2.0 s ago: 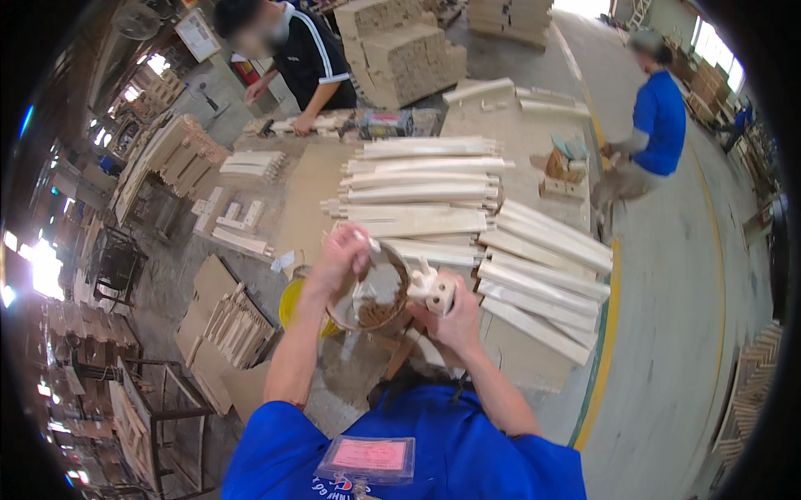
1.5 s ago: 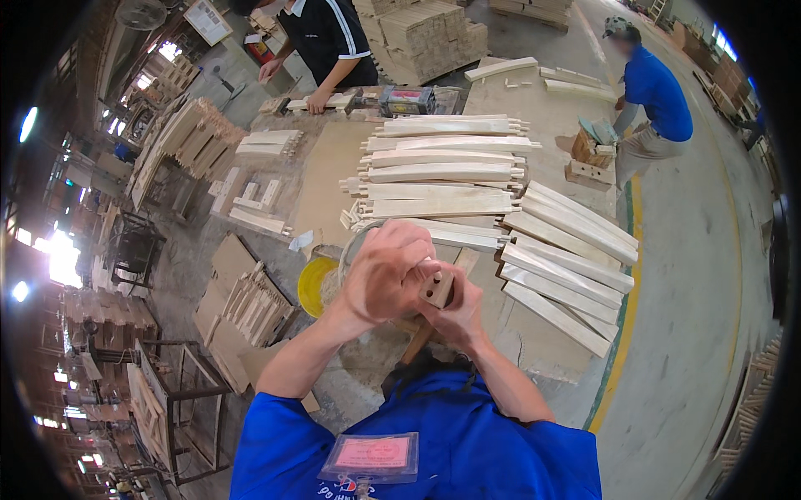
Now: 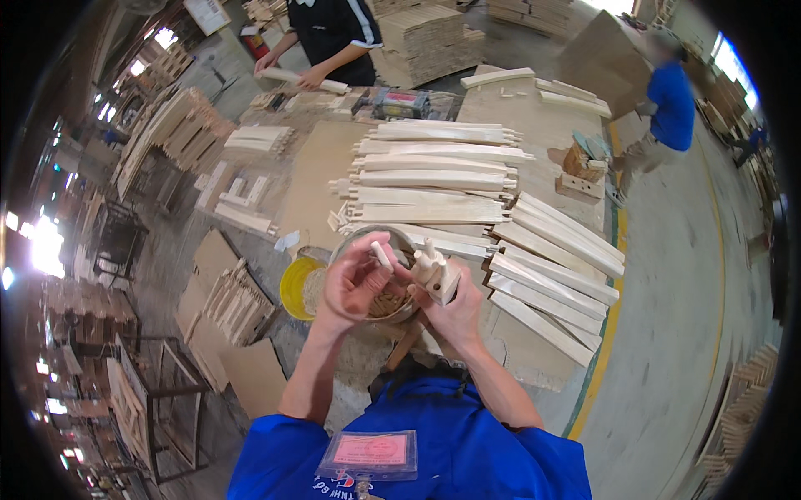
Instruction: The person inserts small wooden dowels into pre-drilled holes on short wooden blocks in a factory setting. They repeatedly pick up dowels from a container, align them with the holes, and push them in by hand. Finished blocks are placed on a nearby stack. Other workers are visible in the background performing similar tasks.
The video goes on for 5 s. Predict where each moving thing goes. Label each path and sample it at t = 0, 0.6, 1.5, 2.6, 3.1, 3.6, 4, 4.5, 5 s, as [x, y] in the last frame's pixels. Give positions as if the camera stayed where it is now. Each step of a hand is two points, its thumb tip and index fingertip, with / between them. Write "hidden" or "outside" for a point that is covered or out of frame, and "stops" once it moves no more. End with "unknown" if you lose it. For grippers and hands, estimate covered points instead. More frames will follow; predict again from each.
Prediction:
pair of pale drilled wooden rails: [434, 275] [422, 276] [451, 276] [532, 295] [599, 301] [485, 299] [500, 326] [523, 305] [543, 306]
brown wooden striking stick: [408, 337] hidden hidden [483, 278] [446, 314] [432, 324] [418, 333] [393, 349] [393, 349]
small wooden dowel: [382, 256] [406, 281] hidden hidden hidden hidden hidden hidden hidden
left hand: [387, 263]/[390, 244] [411, 281]/[406, 275] [413, 312]/[405, 303] [376, 330]/[378, 297] [425, 354]/[411, 335] [495, 336]/[484, 275] [494, 360]/[493, 269] [390, 303]/[391, 293] [387, 273]/[386, 281]
right hand: [412, 289]/[443, 260] [399, 289]/[429, 259] [426, 289]/[456, 260] [497, 299]/[526, 263] [673, 312]/[671, 288] [552, 291]/[531, 282] [464, 353]/[495, 270] [485, 338]/[521, 266] [505, 332]/[529, 286]

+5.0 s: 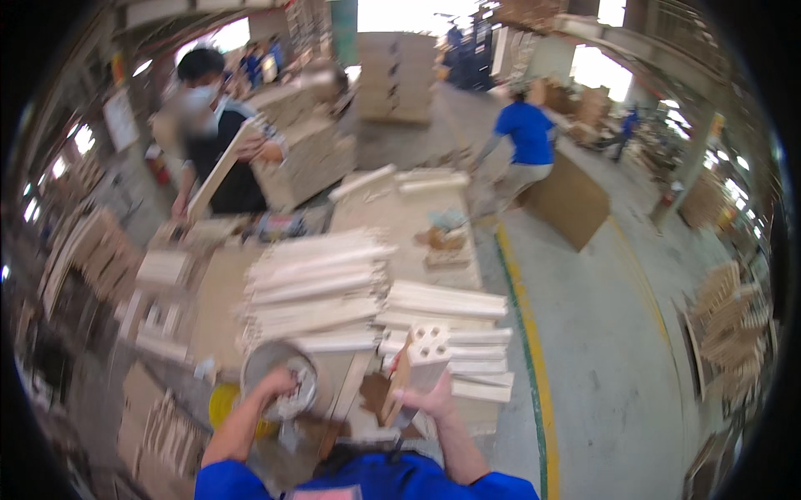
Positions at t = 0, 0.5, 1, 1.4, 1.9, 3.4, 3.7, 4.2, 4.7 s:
pair of pale drilled wooden rails: [421, 365] [347, 384] [345, 397] [351, 403] [336, 377] [354, 350] [361, 363] [345, 363] [338, 368]
small wooden dowel: hidden [277, 359] [306, 380] [316, 392] hidden [339, 322] [344, 333] [324, 339] hidden
small wooden dowel: hidden hidden hidden hidden hidden [352, 312] [358, 327] [336, 334] [326, 344]
left hand: [297, 379]/[299, 387] [278, 365]/[283, 357] [300, 387]/[304, 378] [310, 400]/[312, 393] [272, 354]/[273, 340] [307, 345]/[309, 345] [320, 393]/[316, 386] [300, 360]/[308, 353] [301, 365]/[301, 362]
right hand: [394, 395]/[404, 354] [352, 415]/[342, 362] [360, 420]/[336, 371] [368, 427]/[342, 383] [343, 409]/[327, 360] [347, 381]/[350, 334] [350, 394]/[350, 345] [344, 393]/[350, 339] [340, 393]/[343, 343]

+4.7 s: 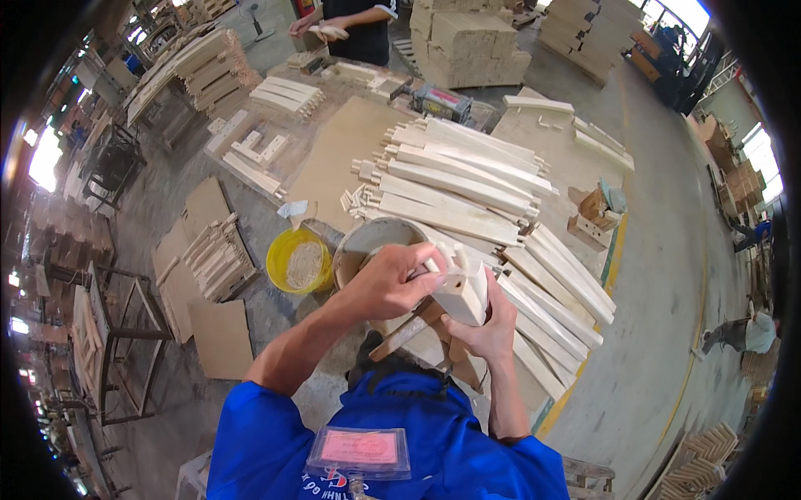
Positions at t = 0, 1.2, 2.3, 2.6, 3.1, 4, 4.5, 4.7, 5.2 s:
pair of pale drilled wooden rails: [461, 290] [463, 291] [497, 309] [534, 331] [552, 339] [537, 311] [500, 172] [500, 142] [469, 140]
brown wooden striking stick: [412, 327] [412, 327] [412, 327] [412, 327] [438, 306] [437, 114] [330, 238] [307, 246] [344, 364]
left hand: [439, 277]/[436, 272] [433, 275]/[446, 263] [430, 267]/[424, 265] [434, 346]/[424, 330] [419, 341]/[415, 316] [423, 292]/[423, 259] [350, 259]/[337, 238] [315, 306]/[296, 294] [316, 392]/[304, 381]
right hand: [447, 316]/[481, 266] [451, 324]/[488, 273] [474, 328]/[492, 284] [525, 338]/[546, 298] [527, 349]/[554, 309] [515, 341]/[534, 296] [487, 199]/[505, 142] [462, 157]/[472, 115] [452, 142]/[466, 122]

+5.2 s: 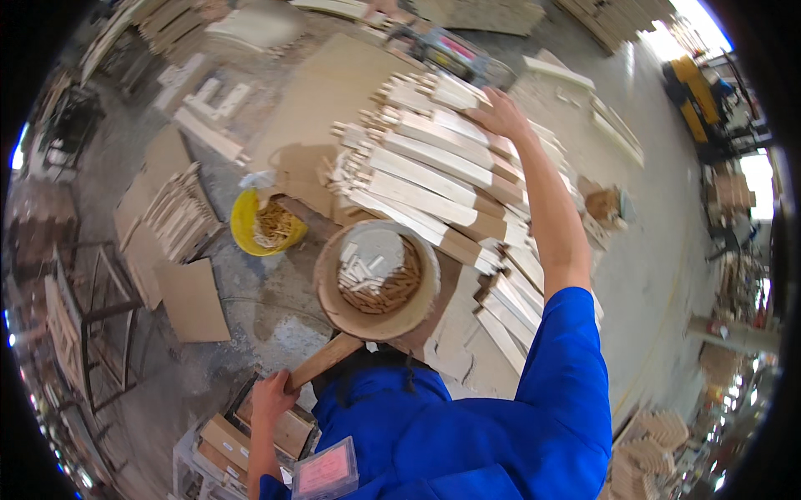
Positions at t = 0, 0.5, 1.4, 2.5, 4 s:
pair of pale drilled wooden rails: [482, 110] [498, 116] stops
pair of pale drilled wooden rails: [523, 304] [535, 318] [534, 337] [480, 367] [449, 352]
brown wooden striking stick: [325, 359] [438, 311] [465, 292] stops
left hand: [299, 389]/[286, 379] [402, 359]/[399, 334] [371, 261]/[370, 255] [488, 372]/[500, 366] [368, 255]/[377, 239]
right hand: [463, 112]/[482, 89] [506, 313]/[521, 281] [507, 325]/[522, 295] [446, 379]/[469, 335] [424, 355]/[448, 314]

